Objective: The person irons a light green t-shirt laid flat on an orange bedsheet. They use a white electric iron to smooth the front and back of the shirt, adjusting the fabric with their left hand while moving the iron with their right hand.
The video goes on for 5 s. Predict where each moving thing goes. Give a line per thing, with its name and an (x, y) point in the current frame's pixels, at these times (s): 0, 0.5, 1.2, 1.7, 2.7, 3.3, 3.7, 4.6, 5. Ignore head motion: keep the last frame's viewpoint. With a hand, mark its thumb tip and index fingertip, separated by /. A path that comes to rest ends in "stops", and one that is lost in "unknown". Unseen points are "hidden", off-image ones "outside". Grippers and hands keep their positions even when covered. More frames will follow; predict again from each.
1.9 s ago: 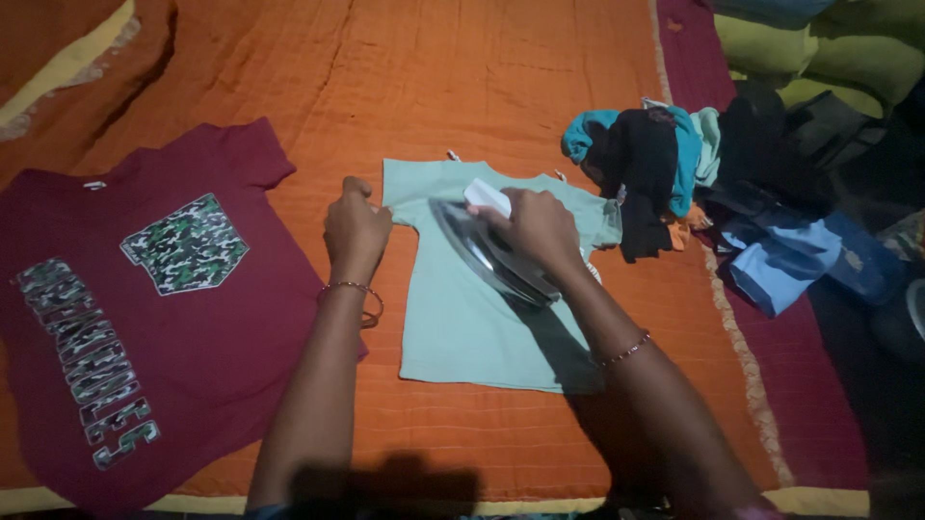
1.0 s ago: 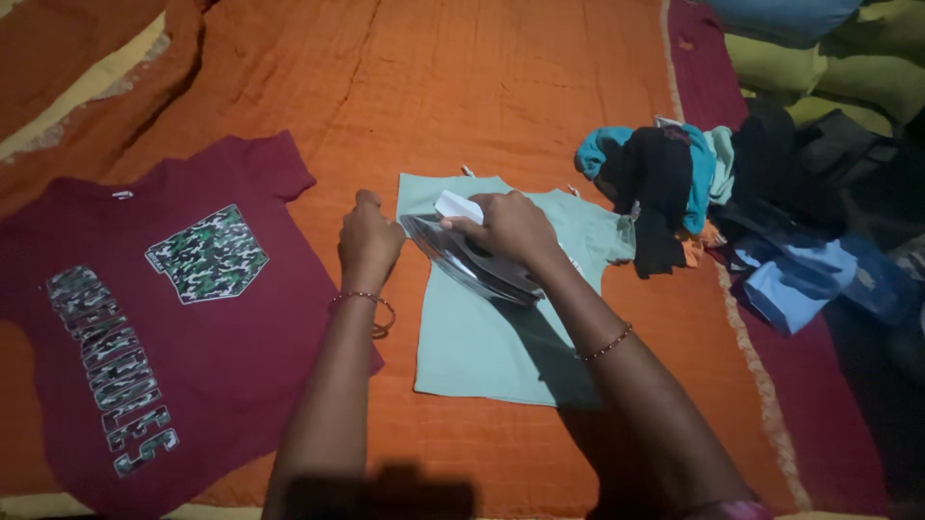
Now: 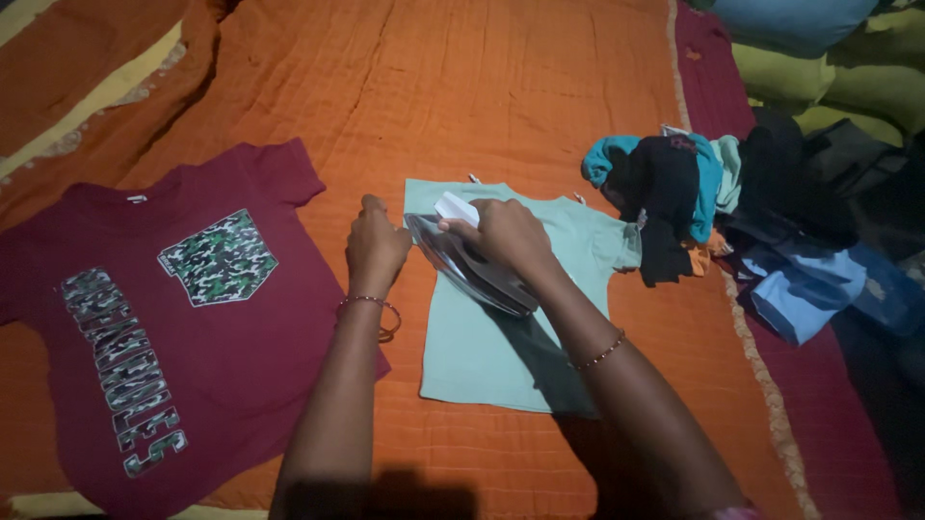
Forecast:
white electric iron: (474, 263) (463, 234) (542, 300) (503, 248) (551, 276) (555, 264) (595, 310) (589, 280) (613, 311)
left hand: (400, 232)/(380, 209) (399, 231)/(388, 209) (436, 219)/(438, 194) (454, 246)/(443, 209) (499, 272)/(489, 228) (497, 272)/(488, 230) (511, 275)/(495, 234) (529, 298)/(520, 258) (530, 298)/(521, 258)
right hand: (439, 227)/(474, 222) (432, 183)/(467, 188) (527, 247)/(546, 262) (491, 194)/(513, 201) (542, 220)/(562, 231) (550, 208)/(572, 209) (590, 254)/(609, 266) (588, 224)/(610, 234) (612, 255)/(632, 271)

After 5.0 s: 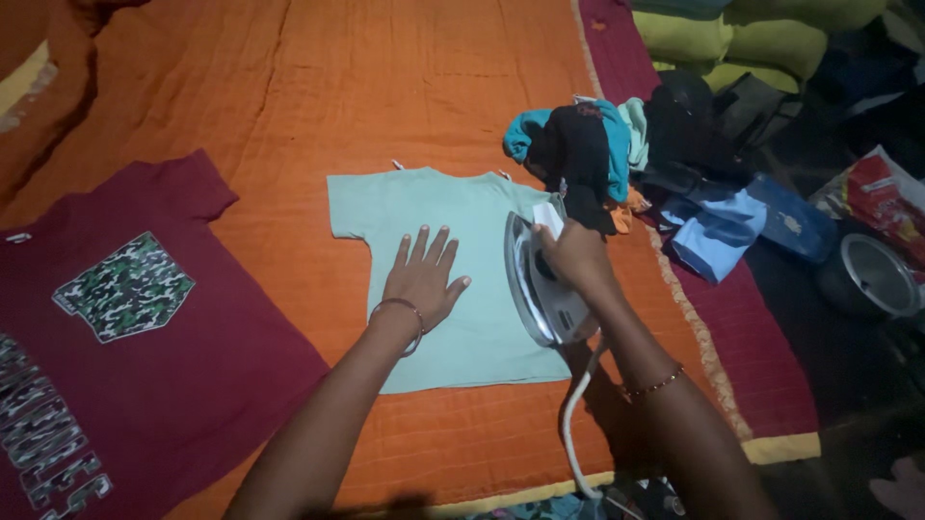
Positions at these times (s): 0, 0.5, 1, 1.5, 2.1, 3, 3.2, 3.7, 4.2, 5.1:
white electric iron: (549, 279) (529, 229) (551, 279) (572, 324) (590, 334) (591, 320) (591, 317) (595, 299) (571, 251) (574, 276)
light green t-shirt: (455, 276) (455, 276) (455, 276) (455, 276) (452, 279) (410, 269) (408, 266) (410, 284) (406, 276) (406, 276)
left hand: (466, 279)/(453, 241) (465, 278)/(452, 240) (466, 279)/(453, 241) (475, 291)/(466, 249) (363, 224)/(319, 220) (396, 225)/(373, 189) (501, 369)/(503, 328) (525, 349)/(512, 309) (505, 333)/(493, 313) (459, 322)/(491, 292)
right hand: (539, 226)/(562, 238) (524, 175)/(543, 183) (540, 227)/(557, 228) (560, 272)/(579, 284) (579, 282)/(598, 296) (579, 266)/(595, 282) (579, 263)/(593, 280) (587, 247)/(604, 257) (557, 225)/(563, 212) (552, 258)/(564, 250)

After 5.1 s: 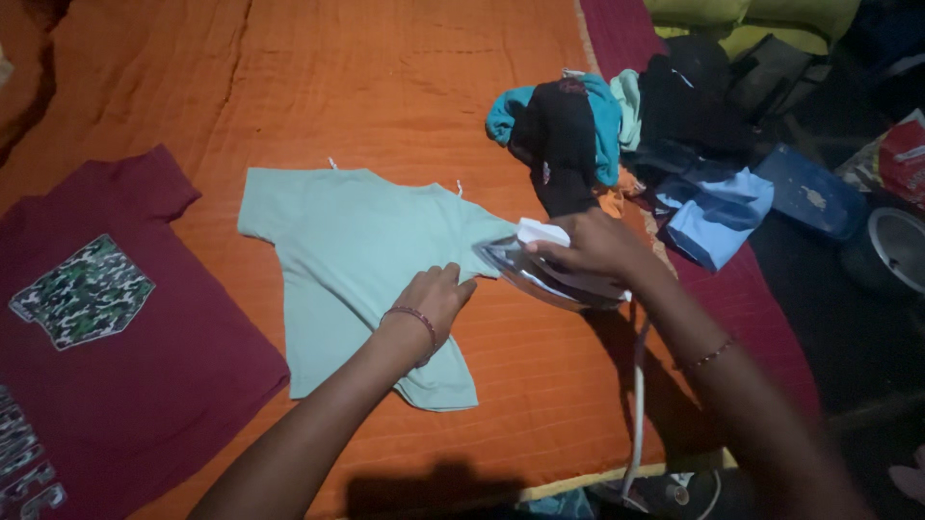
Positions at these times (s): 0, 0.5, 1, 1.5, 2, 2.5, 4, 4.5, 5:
white electric iron: (556, 267) (550, 258) (542, 258) (539, 267) (544, 266) (560, 268) (616, 271) stops
left hand: (433, 319)/(467, 286) (431, 317)/(465, 276) (432, 304)/(454, 286) (416, 314)/(438, 300) (407, 333)/(440, 291) (452, 289)/(447, 281) (447, 304)/(469, 287) (447, 304)/(470, 286) (444, 309)/(477, 273)
right hand: (531, 249)/(548, 240) (525, 230)/(540, 227) (512, 227)/(536, 227) (516, 255)/(534, 248) (518, 252)/(536, 244) (533, 230)/(558, 244) (514, 231)/(515, 228) (521, 222)/(522, 217) (506, 225)/(508, 199)

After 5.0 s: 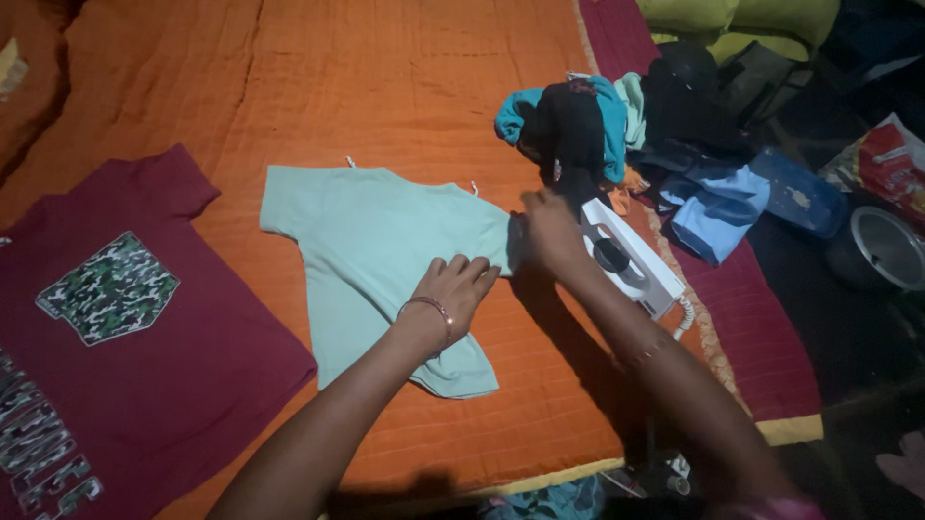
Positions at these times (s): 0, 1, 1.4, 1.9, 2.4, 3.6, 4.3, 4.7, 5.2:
white electric iron: (624, 263) (534, 269) (546, 257) (548, 269) (554, 252) (544, 245) (551, 281) stops
left hand: (462, 302)/(494, 267) (455, 281)/(442, 280) (451, 282)/(441, 284) (446, 281)/(439, 284) (445, 284)/(440, 281) (445, 281)/(449, 282) stops
right hand: (520, 221)/(521, 196) (520, 247)/(523, 227) (534, 235)/(540, 222) (539, 250)/(547, 239) (536, 225)/(553, 217) (528, 206)/(546, 208) (546, 275)/(547, 248) (545, 258)/(546, 241) (545, 264)/(542, 243)

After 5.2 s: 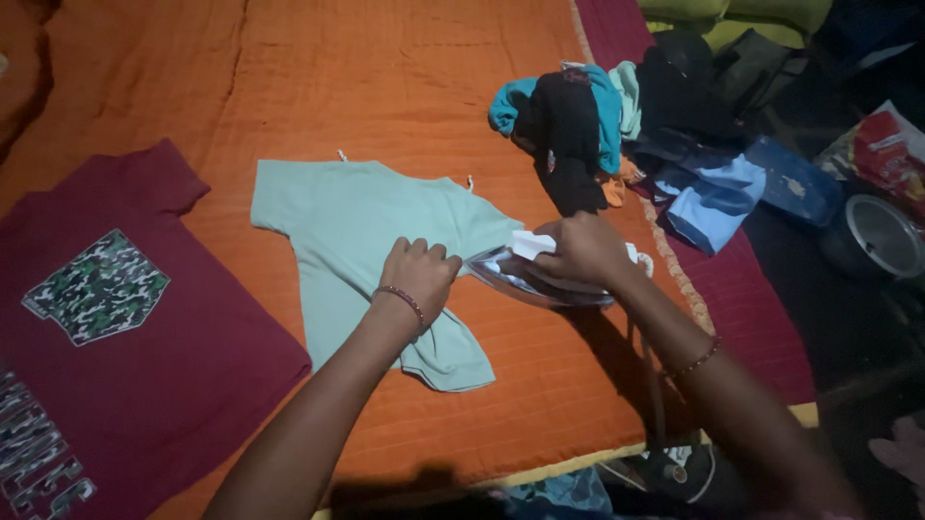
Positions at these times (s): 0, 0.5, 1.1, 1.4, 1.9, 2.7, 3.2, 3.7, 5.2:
white electric iron: (543, 273) (536, 246) (617, 271) (648, 273) (658, 266) (658, 266) (658, 266) (658, 266) (412, 256)
light green t-shirt: (384, 261) (386, 261) (387, 263) (387, 263) (387, 264) (421, 251) (429, 245) (428, 247) (420, 249)
left hand: (440, 274)/(444, 274) (438, 275)/(442, 277) (470, 297)/(472, 266) (469, 293)/(465, 272) (329, 179)/(323, 159) (386, 196)/(374, 163) (480, 237)/(478, 205) (470, 258)/(455, 214) (287, 215)/(283, 215)
right hand: (540, 256)/(537, 235) (517, 204)/(541, 213) (602, 222)/(627, 226) (639, 222)/(666, 225) (499, 216)/(511, 214) (501, 179)/(512, 158) (528, 273)/(536, 290) (531, 309)/(550, 294) (376, 223)/(401, 214)

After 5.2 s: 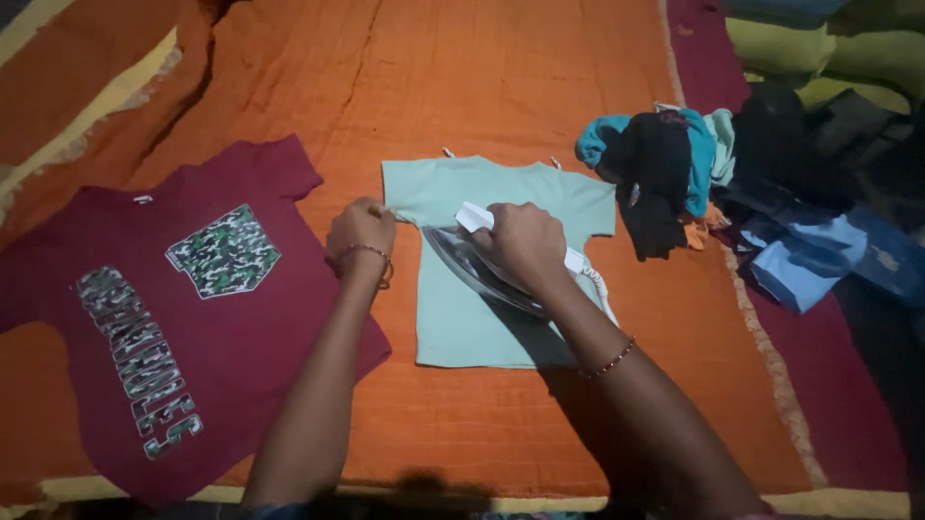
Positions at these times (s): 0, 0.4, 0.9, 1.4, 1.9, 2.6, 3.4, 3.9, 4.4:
white electric iron: (497, 267) (492, 285) (492, 316) (495, 287) (502, 304) (491, 274) (491, 263) (496, 327) (531, 362)
left hand: (385, 213)/(381, 213) (385, 210)/(380, 213) (388, 210)/(380, 212) (387, 213)/(381, 214) (430, 318)/(406, 324) (415, 330)/(409, 339) (415, 335)/(410, 343) (398, 287)/(386, 287) (405, 277)/(397, 274)
right hand: (469, 232)/(491, 226) (468, 268)/(476, 250) (476, 301)/(477, 276) (461, 254)/(487, 253) (473, 282)/(489, 264) (466, 248)/(483, 230) (466, 238)/(487, 224) (469, 307)/(476, 285) (510, 348)/(514, 319)

